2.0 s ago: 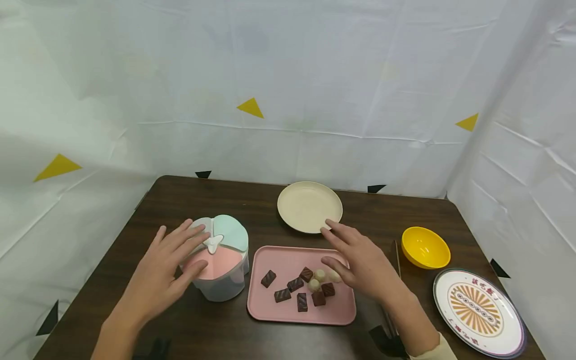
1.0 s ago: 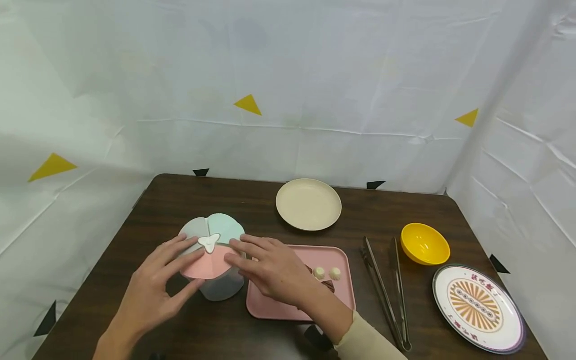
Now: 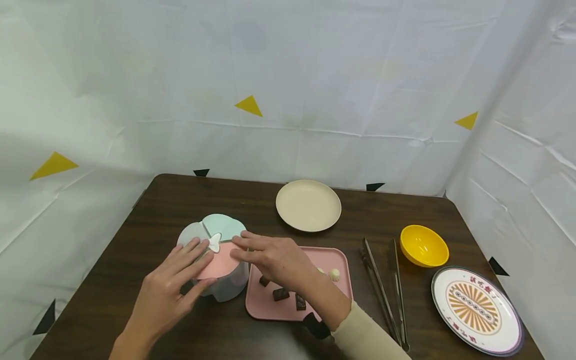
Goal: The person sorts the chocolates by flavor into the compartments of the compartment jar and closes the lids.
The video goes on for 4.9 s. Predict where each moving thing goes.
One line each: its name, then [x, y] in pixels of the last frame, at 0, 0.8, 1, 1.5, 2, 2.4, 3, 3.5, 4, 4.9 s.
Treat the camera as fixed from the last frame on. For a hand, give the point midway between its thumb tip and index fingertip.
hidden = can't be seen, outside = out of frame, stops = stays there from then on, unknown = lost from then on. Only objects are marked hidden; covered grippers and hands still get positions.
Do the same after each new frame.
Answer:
left hand: [218, 263] [210, 252] [206, 249] [209, 247] stops
right hand: [246, 252] [244, 242] [245, 242] [246, 238] [245, 236] [245, 236] [279, 244] [361, 251] [386, 273] [389, 279]

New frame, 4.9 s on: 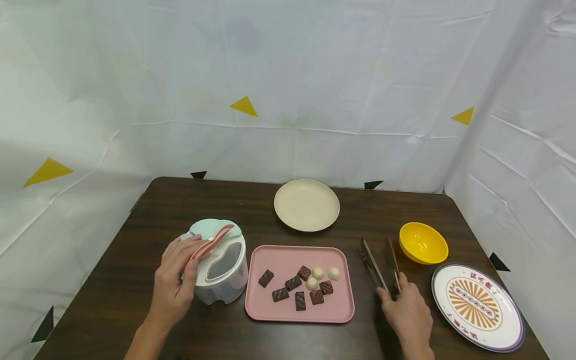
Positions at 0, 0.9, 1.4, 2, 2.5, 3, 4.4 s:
metal tongs: [388, 283] [368, 285] [362, 286] [363, 276] [319, 270] [268, 270] [286, 268]
round white chocolate: [334, 273] [334, 273] [333, 272] [333, 259] [283, 251] [232, 256] hidden
right hand: [388, 277] [365, 279] [362, 282] [364, 273] [326, 269] [278, 272] [294, 269]

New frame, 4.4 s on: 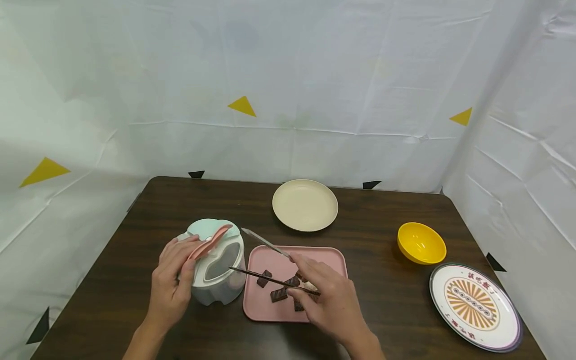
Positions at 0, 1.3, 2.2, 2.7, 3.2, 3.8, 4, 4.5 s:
metal tongs: [285, 269] [351, 281] [352, 281] [342, 270] [302, 270] [264, 271] stops
round white chocolate: [315, 273] [315, 273] [318, 267] [305, 249] [263, 254] [225, 259] [224, 259] hidden
right hand: [293, 270] [350, 278] [353, 277] [346, 267] [314, 269] [278, 273] stops

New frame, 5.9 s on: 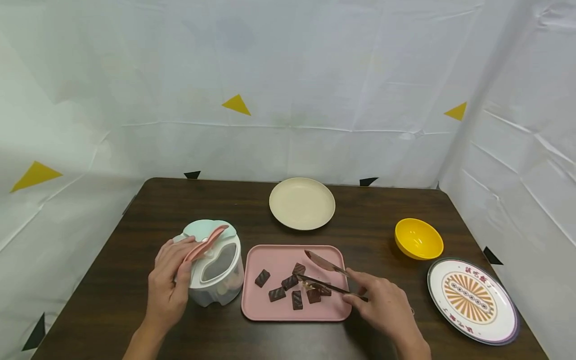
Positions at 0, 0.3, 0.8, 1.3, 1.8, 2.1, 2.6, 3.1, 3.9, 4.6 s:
metal tongs: [344, 281] [344, 280] [343, 283] [348, 277] [331, 267] [306, 265] [265, 269] [258, 270] [289, 266] [355, 271]
round white chocolate: [308, 283] [313, 279] [312, 274] [316, 262] [295, 251] [266, 249] [226, 257] [223, 260] hidden hidden
right hand: [344, 278] [345, 278] [346, 278] [350, 274] [337, 267] [315, 266] [279, 269] [273, 269] [297, 266] [358, 269]

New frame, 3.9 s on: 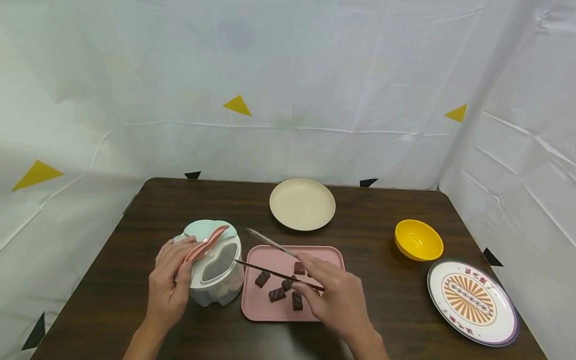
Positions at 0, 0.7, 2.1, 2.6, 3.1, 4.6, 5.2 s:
metal tongs: [289, 266] [355, 271] [382, 285] [381, 285] [380, 285] [379, 295] [379, 295]
right hand: [297, 266] [358, 269] [384, 280] [380, 280] [378, 281] [295, 251] [237, 240]

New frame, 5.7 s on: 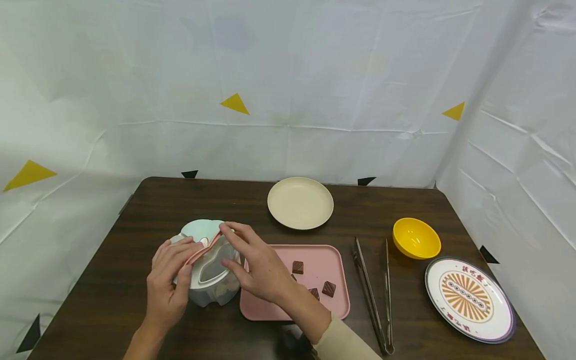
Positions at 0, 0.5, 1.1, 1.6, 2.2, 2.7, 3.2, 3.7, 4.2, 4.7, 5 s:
left hand: [202, 252] [214, 262] [213, 261] [214, 263] [213, 263] [211, 261] [195, 258] [198, 269] [207, 272] [210, 271] [212, 270]
right hand: [227, 242] [231, 252] [230, 258] [231, 258] [232, 259] [225, 269] [219, 275] [215, 278] [230, 260] [237, 253] [238, 252]

